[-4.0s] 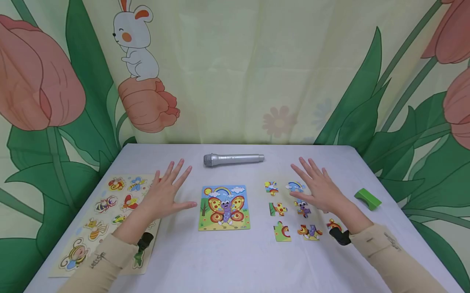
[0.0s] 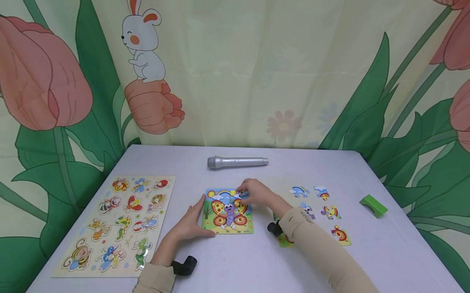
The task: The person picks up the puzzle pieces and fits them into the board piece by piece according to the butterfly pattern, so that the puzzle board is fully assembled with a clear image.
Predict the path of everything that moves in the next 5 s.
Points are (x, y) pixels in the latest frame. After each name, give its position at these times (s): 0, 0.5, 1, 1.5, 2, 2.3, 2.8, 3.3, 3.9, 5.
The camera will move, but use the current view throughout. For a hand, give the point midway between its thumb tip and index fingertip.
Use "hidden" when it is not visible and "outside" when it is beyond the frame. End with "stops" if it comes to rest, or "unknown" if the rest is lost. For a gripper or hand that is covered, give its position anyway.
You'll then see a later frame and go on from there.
sun corner puzzle piece: (239, 196) (222, 196) (215, 196) stops
right hand: (240, 198) (224, 200) (218, 199) (217, 199) (217, 197) (221, 194) (252, 185) (287, 179) (308, 183) (306, 192)

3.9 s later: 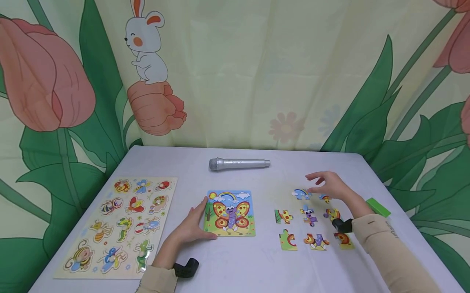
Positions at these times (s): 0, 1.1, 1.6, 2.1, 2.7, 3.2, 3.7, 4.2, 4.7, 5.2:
rainbow puzzle piece: (300, 194) (300, 193) (295, 189) (278, 189) (250, 193) (230, 197) stops
right hand: (310, 185) (308, 195) (302, 191) (284, 191) (256, 195) (237, 199) (233, 200) stops

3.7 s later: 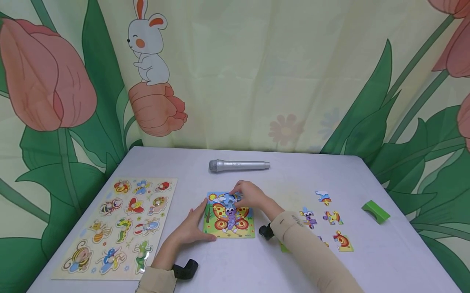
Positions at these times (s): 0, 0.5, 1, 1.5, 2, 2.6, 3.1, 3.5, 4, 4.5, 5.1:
right hand: (233, 202) (231, 203) (231, 203) (231, 205) (231, 205) (231, 202) (242, 195) (262, 192) (294, 190) (319, 190) (330, 197)

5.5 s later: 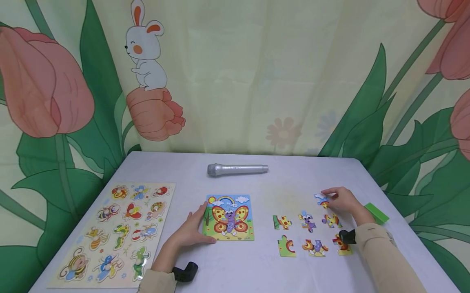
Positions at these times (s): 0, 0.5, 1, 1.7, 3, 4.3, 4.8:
cloud corner puzzle piece: (322, 200) (323, 201) (319, 199) (293, 196) (243, 202) stops
right hand: (328, 200) (330, 202) (325, 201) (298, 197) (246, 204) stops

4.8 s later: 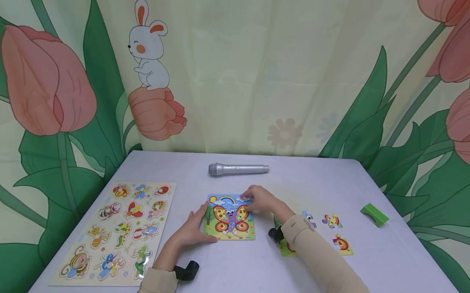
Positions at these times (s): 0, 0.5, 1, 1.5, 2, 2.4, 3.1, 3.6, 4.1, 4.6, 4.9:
tree and wing puzzle piece: (277, 221) (277, 221) (277, 221) (277, 221) (277, 221) (282, 221) (279, 218) (266, 214) (244, 213) (223, 212) (218, 212)
right hand: (245, 205) (257, 202) (274, 206) (283, 218) (286, 223) (285, 223) (282, 221) (268, 217) (247, 217) (229, 216) (223, 215)

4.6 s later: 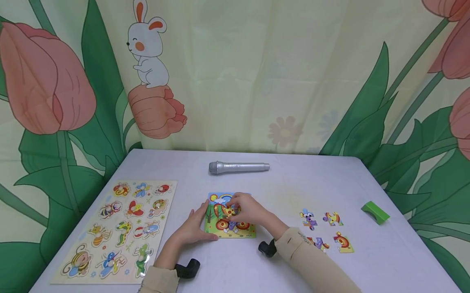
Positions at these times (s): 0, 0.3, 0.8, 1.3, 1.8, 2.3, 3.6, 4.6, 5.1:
right hand: (229, 214) (223, 214) (220, 215) (220, 215) (220, 216) (220, 216) (229, 205) (284, 205) (304, 213)

